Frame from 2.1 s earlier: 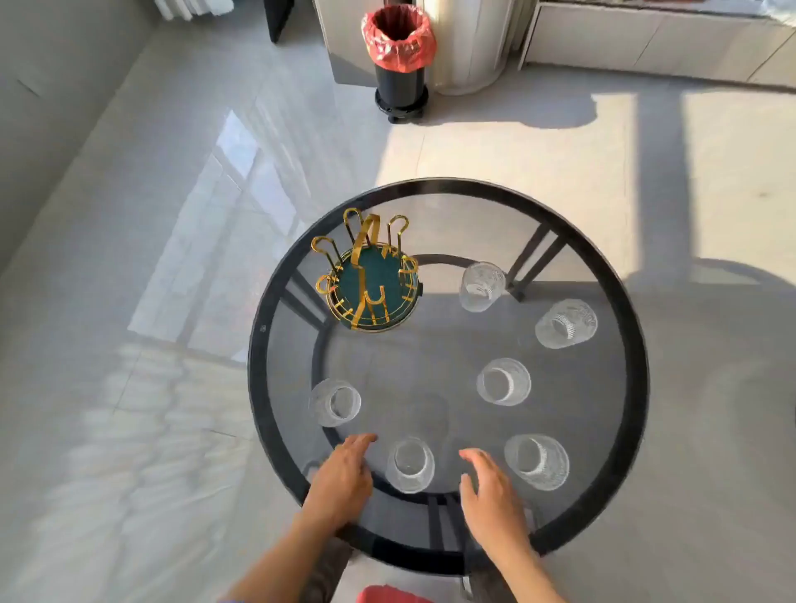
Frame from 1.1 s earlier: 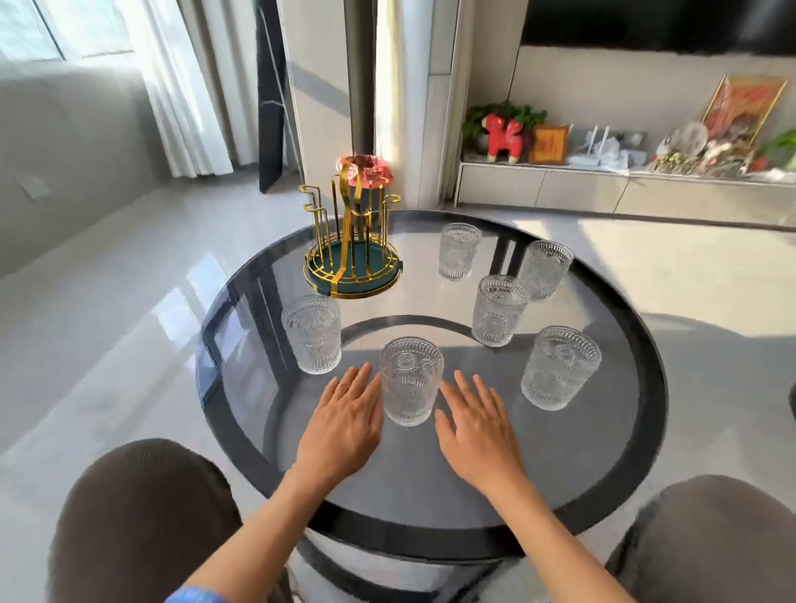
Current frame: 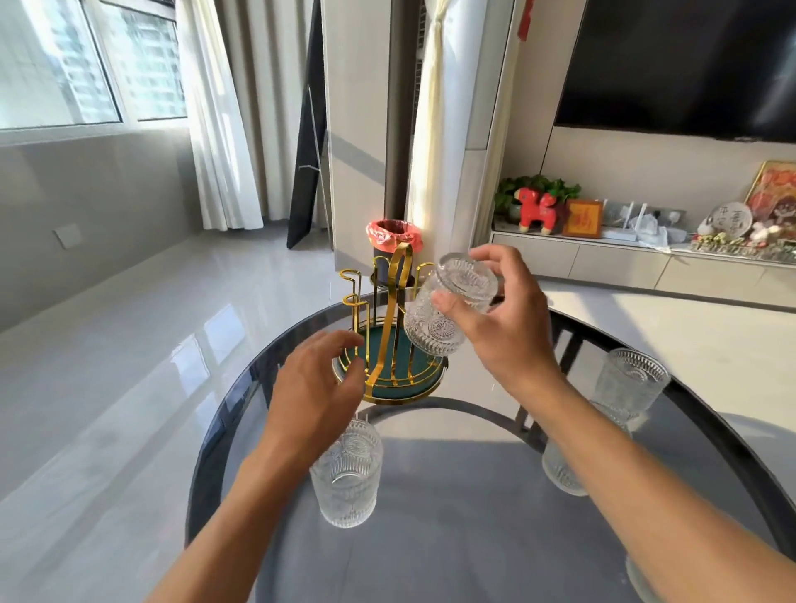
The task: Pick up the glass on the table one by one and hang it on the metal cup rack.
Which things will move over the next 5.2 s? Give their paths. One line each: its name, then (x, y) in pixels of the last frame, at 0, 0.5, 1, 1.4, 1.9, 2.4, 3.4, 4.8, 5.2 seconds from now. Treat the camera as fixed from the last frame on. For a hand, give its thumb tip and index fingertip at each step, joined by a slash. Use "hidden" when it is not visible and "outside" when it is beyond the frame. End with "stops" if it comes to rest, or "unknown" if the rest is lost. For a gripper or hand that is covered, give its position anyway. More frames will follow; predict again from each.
clear ribbed glass: (449, 303) (413, 337) stops
clear ribbed glass: (347, 474) (347, 474) (351, 473) (410, 415) (497, 274) (455, 301) (462, 326) stops
clear ribbed glass: (570, 463) (570, 463) (570, 463) (570, 463) (570, 463) (570, 463) (584, 450) (349, 296) (357, 326)
left hand: (360, 355)/(365, 338) (378, 377)/(376, 358) (384, 486)/(388, 407) (435, 448)/(433, 385) (419, 268)/(419, 263) (413, 258)/(416, 265) (489, 446)/(480, 391) (373, 302)/(345, 261) (374, 321)/(357, 289)
right hand: (433, 292)/(463, 260) (399, 327)/(412, 301) (425, 358)/(441, 331) (441, 400)/(410, 425) (502, 250)/(524, 249) (439, 312)/(452, 279) (574, 472)/(574, 399) (419, 299)/(391, 254) (421, 303)/(389, 258)

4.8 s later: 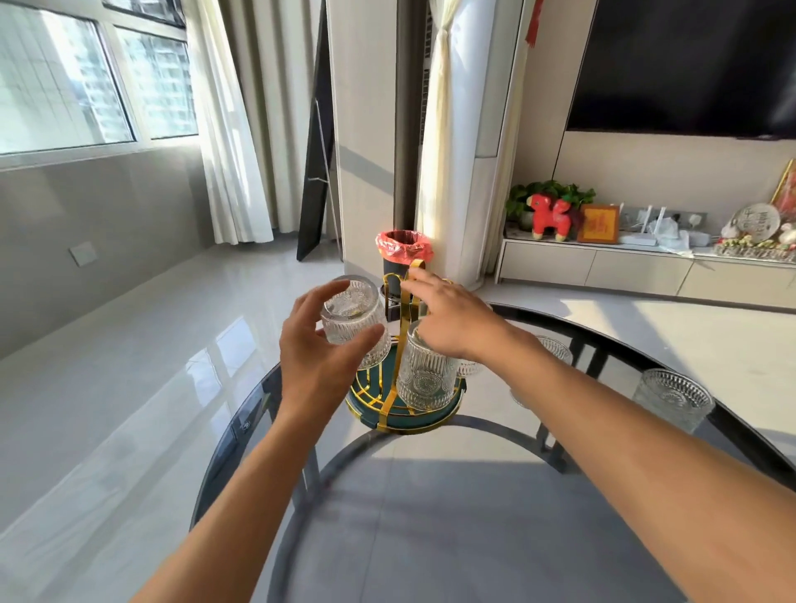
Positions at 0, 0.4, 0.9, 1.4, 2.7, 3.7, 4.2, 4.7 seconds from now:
clear ribbed glass: (356, 321) (365, 351) (370, 357) stops
clear ribbed glass: outside outside outside outside (338, 274) (357, 295) (346, 301) (346, 301)
left hand: (381, 328)/(350, 284) (383, 346)/(364, 311) (413, 379)/(408, 316) (550, 586)/(554, 489) (354, 260)/(309, 234) (388, 299)/(354, 274) (553, 482)/(547, 435) (572, 536)/(543, 444)
right hand: (431, 322)/(400, 274) (433, 326)/(397, 278) (482, 398)/(450, 344) outside/(699, 531) (415, 297)/(413, 266) (415, 297)/(407, 261) (594, 468)/(584, 449) (638, 441)/(692, 409)

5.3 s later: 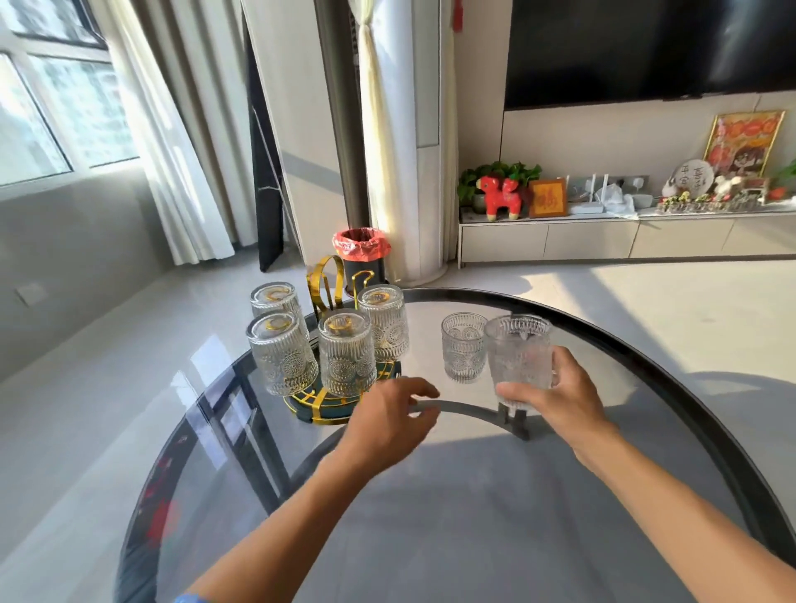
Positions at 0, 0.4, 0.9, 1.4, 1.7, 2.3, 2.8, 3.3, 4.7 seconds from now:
clear ribbed glass: (520, 359) (404, 231) (347, 252) (342, 281) (342, 277) (349, 280) (349, 280) hidden hidden
clear ribbed glass: (464, 346) (464, 346) (464, 346) (464, 346) (464, 346) (464, 346) (433, 368) (337, 298) (315, 279)
left hand: (439, 405)/(441, 392) (320, 286)/(320, 269) (314, 271)/(324, 284) (310, 268)/(322, 283) (324, 287)/(322, 265) (358, 370)/(342, 317) (350, 361)/(342, 320) (288, 307)/(310, 302) (322, 285)/(307, 267)
right hand: (498, 387)/(520, 361) (396, 227)/(449, 211) (347, 254)/(380, 221) (356, 295)/(361, 268) (354, 275)/(361, 270) (442, 359)/(476, 300) (416, 382)/(442, 334) (342, 346)/(362, 280) (330, 286)/(318, 250)

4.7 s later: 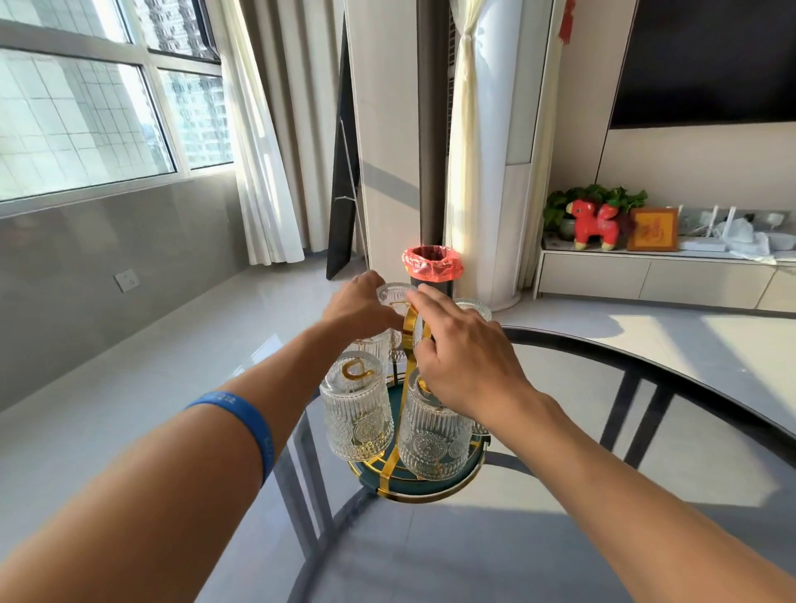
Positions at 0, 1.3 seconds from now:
clear ribbed glass: (396, 311) (392, 326)
left hand: (404, 320)/(387, 295) (393, 321)/(371, 300)

